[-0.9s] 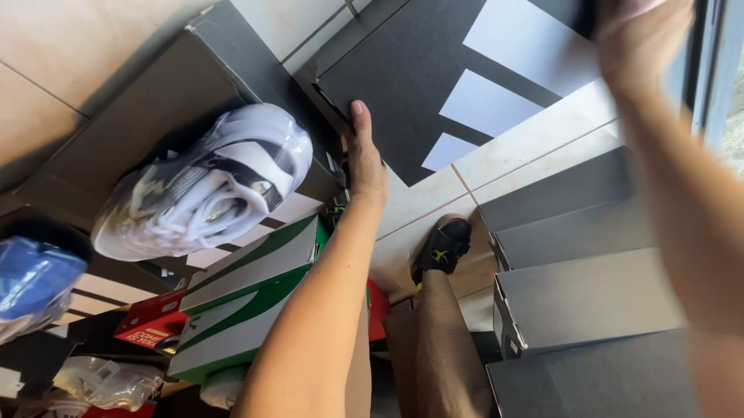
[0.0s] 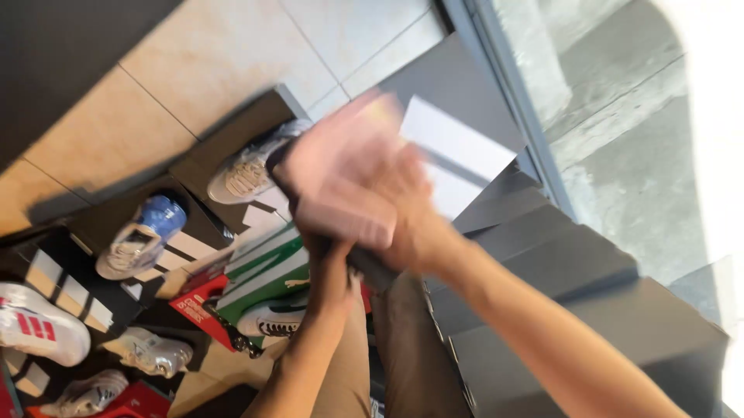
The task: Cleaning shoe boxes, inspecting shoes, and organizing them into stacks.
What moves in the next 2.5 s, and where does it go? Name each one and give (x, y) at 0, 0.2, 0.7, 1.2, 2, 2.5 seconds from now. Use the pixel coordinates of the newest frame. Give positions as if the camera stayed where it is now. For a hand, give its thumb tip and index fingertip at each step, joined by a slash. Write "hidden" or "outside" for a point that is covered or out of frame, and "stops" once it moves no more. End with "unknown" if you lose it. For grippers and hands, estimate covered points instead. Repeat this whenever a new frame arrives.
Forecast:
black Adidas shoe box: (337, 215) (384, 299) outside outside outside outside
pink cleaning cloth: (343, 165) (512, 187) outside outside outside outside
left hand: (357, 218)/(311, 205) (327, 389)/(275, 312) outside outside outside outside
right hand: (362, 195)/(364, 151) (444, 265)/(431, 224) outside outside outside outside

